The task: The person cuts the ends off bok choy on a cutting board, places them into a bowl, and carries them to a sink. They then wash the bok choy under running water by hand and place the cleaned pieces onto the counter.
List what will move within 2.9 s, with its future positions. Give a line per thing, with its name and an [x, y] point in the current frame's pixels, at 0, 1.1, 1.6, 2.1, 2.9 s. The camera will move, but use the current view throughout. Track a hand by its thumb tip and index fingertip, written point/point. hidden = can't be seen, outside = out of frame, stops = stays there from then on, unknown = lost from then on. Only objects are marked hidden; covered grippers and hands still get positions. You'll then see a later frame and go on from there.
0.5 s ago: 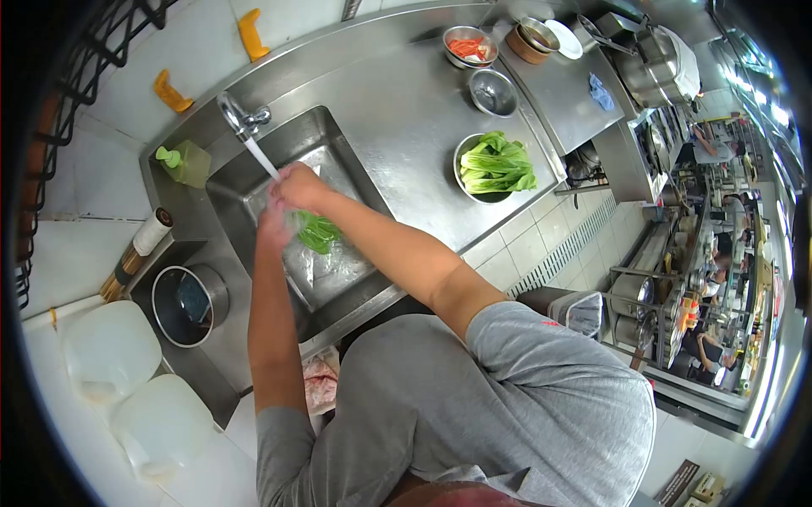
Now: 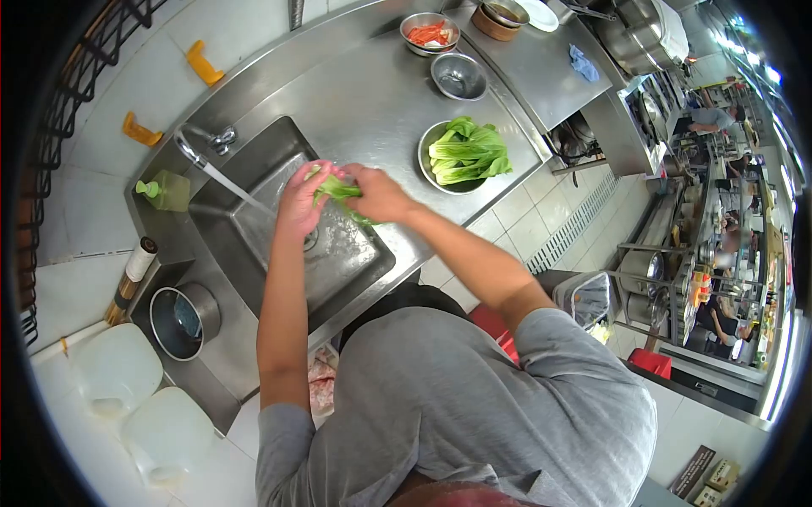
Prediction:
large steel bowl: [453, 157] [386, 168] [259, 235] [265, 227] [274, 221]
bunch of bok choy: [467, 153] [397, 159] [273, 221] [285, 215] [293, 213]
left hand: [323, 167]/[330, 164] [357, 182]/[358, 180] [254, 252]/[252, 245] [256, 242]/[252, 231] [258, 229]/[259, 221]
right hand: [348, 201]/[344, 174] [405, 154]/[401, 138] [208, 189]/[213, 193] [234, 217]/[230, 200] [227, 212]/[228, 201]

